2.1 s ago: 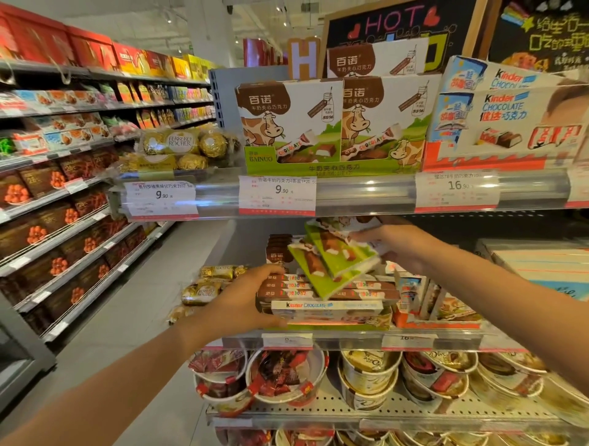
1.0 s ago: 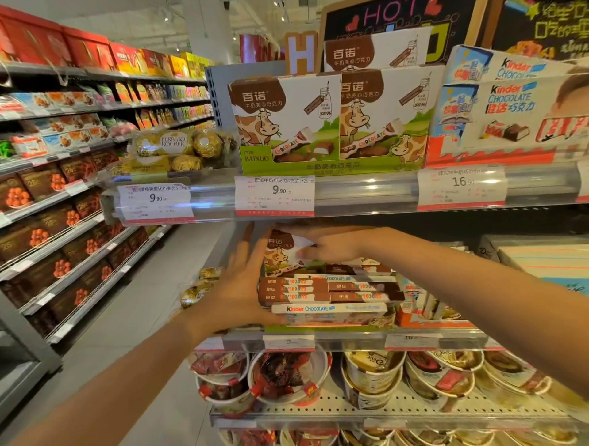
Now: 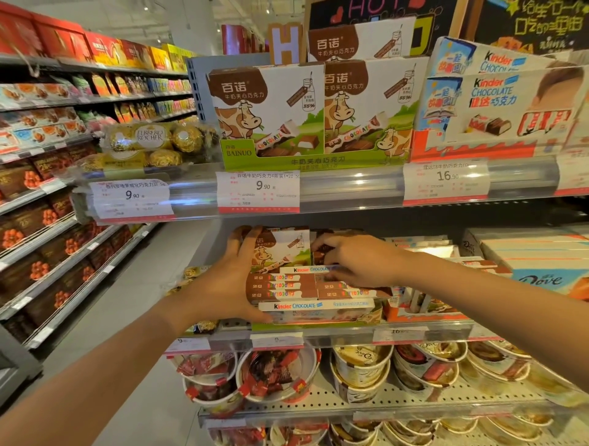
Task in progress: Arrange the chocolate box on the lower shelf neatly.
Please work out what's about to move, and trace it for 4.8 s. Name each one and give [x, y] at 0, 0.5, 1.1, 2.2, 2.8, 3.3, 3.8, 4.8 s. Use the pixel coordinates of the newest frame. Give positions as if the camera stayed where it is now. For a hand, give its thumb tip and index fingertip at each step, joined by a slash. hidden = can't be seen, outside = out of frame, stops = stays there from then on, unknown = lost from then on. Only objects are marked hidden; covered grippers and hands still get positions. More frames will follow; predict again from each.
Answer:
white Kinder chocolate box: [318, 269] [329, 230] [389, 225] [422, 254] [440, 250] [440, 250] hidden hidden
white Kinder chocolate box: [318, 310] [318, 310] [318, 310] [318, 310] [306, 305] [322, 289] [408, 247] [436, 239]
bunch of Bainuo cow chocolate boxes: [437, 299] [437, 299] [437, 299] [437, 299] [437, 299] [437, 299] [437, 299] [464, 287]
left hand: [277, 320]/[265, 221] [278, 315]/[278, 239] [336, 308]/[343, 251] [404, 285]/[389, 252] [315, 288]/[317, 275] [315, 295]/[305, 266] [362, 286]/[350, 239] [453, 287]/[454, 273]
right hand: [324, 272]/[326, 270] [347, 217]/[351, 216] [408, 215]/[403, 190] [416, 247]/[406, 230] [346, 304]/[340, 285] [353, 268]/[350, 263] [463, 232]/[443, 226] [471, 224]/[459, 214]

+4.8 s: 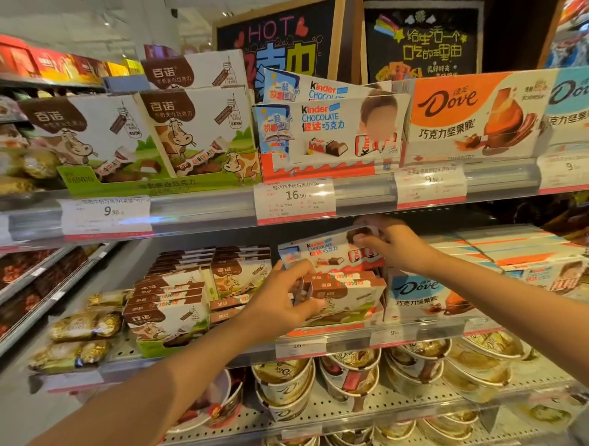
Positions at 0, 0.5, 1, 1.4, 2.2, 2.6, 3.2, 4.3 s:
white Kinder chocolate box: [329, 252] [320, 267] [322, 284] [322, 284] [322, 284] [322, 284] [334, 276] [332, 271]
bunch of Bainuo cow chocolate boxes: [343, 298] [289, 306] [233, 306] [247, 292] [243, 310] [241, 310] [234, 304] [234, 304]
white Kinder chocolate box: [545, 275] [545, 275] [545, 275] [545, 275] [545, 275] [545, 275] [545, 275] [534, 256]
left hand: [328, 300]/[326, 286] [275, 306]/[269, 283] [216, 306]/[210, 284] [232, 294]/[222, 279] [225, 314]/[228, 276] [237, 310]/[236, 275] [312, 291]/[302, 262] [407, 295]/[412, 257]
right hand: [356, 236]/[349, 226] [344, 260]/[338, 239] [259, 289]/[258, 270] [265, 269]/[261, 256] [259, 272]/[256, 256] [268, 272]/[259, 263] [344, 258]/[329, 245] [527, 254]/[519, 243]

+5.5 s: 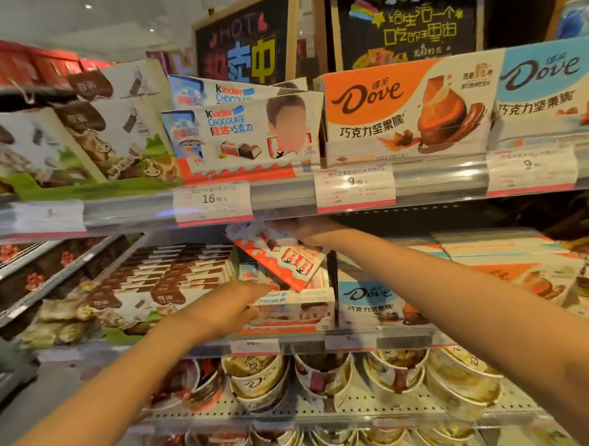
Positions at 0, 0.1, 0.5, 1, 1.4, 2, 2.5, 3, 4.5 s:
white Kinder chocolate box: [296, 246] [283, 244] [286, 271] stops
blue Dove chocolate box: [382, 303] [382, 303] [382, 303] [382, 303] [403, 298] [420, 276] [541, 232] outside [552, 286]
orange Dove chocolate box: [520, 280] [520, 280] [520, 280] [520, 280] [520, 280] [520, 280] [520, 280] [540, 291] [419, 299]
left hand: [262, 308]/[276, 294] [263, 307]/[278, 293] [268, 309]/[271, 277] [288, 315]/[278, 287] [375, 316]/[381, 266] [378, 262]/[377, 261] [442, 274]/[438, 253] [484, 277]/[475, 258] [388, 295]/[374, 283]

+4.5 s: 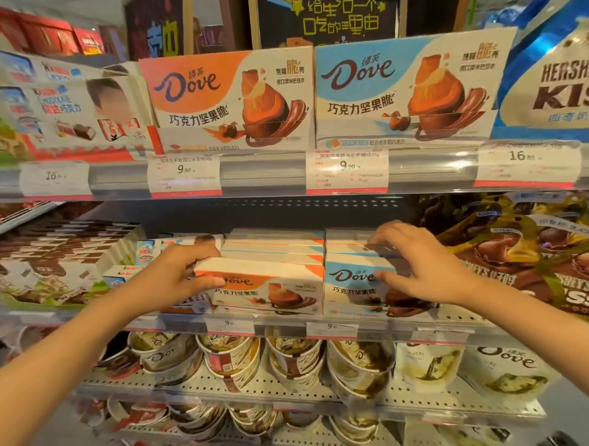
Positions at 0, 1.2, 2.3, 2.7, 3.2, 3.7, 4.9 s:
blue Dove chocolate box: hidden [268, 232] [383, 268] [374, 280] [378, 290] stops
orange Dove chocolate box: hidden hidden hidden hidden hidden [372, 242] [275, 231]
left hand: [228, 282]/[229, 271] [249, 286]/[256, 244] [319, 285]/[330, 233] [326, 284]/[342, 240] [332, 277]/[348, 249] [323, 284]/[346, 244] [271, 283]/[254, 263]
right hand: [373, 271]/[367, 244] [300, 218]/[296, 211] [416, 242]/[406, 241] [402, 274]/[395, 248] [394, 253]/[392, 235] [383, 242]/[383, 236] [310, 216]/[299, 203]

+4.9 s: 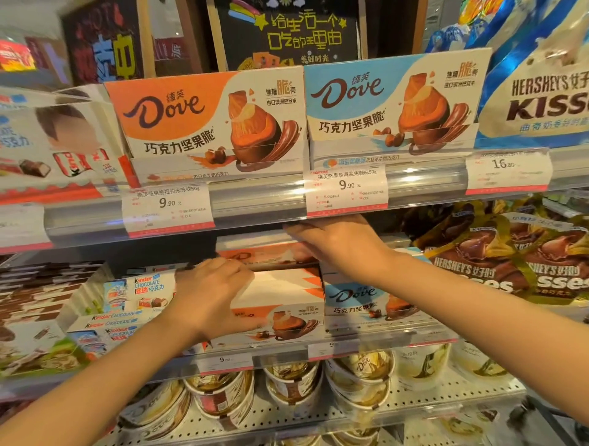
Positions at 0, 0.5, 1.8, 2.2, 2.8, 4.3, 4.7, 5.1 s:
blue Dove chocolate box: hidden hidden [263, 242] [279, 232] [378, 219] [367, 231] [371, 232] [363, 247]
left hand: [271, 311]/[246, 290] [262, 317]/[244, 247] [261, 317]/[264, 264] [277, 312]/[272, 264] [346, 297]/[331, 238] [345, 302]/[320, 218] [348, 301]/[327, 219] [352, 305]/[339, 248]
right hand: [303, 235]/[291, 222] [258, 242]/[245, 232] [273, 225]/[273, 226] [325, 229]/[334, 233] [422, 212]/[420, 216] [388, 230]/[372, 215] [394, 236]/[386, 233] [376, 246]/[366, 232]

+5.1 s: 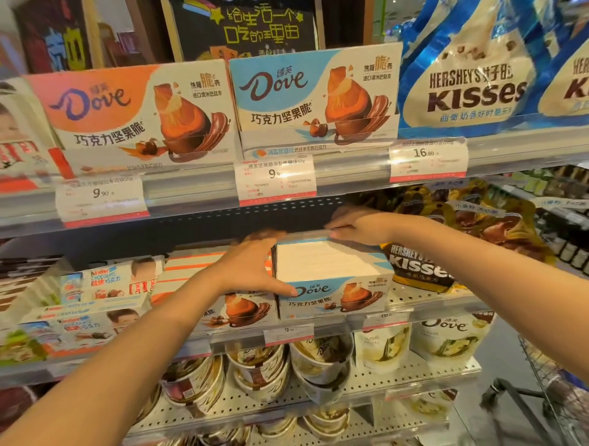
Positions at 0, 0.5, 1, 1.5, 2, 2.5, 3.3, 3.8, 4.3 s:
brown and gold Hershey's Kisses bag: [421, 262] [421, 262] [421, 262] [427, 253] [435, 260] [437, 263] [444, 267] stops
brown and gold Hershey's Kisses bag: [502, 235] [502, 235] [502, 235] [499, 247] [496, 247] [504, 249] [507, 251] stops
left hand: [300, 290]/[294, 238] [298, 286]/[296, 235] [392, 241]/[387, 220] [447, 243]/[411, 237] [441, 246]/[423, 246] [432, 264]/[425, 260] [441, 256]/[425, 241] [550, 139]/[534, 121] [493, 124]/[511, 11]
right hand: [328, 235]/[322, 222] [335, 277]/[329, 231] [472, 238]/[474, 248] [502, 247]/[509, 236] [494, 238]/[490, 239] [504, 256]/[495, 241] [535, 257]/[516, 235] outside [582, 102]/outside

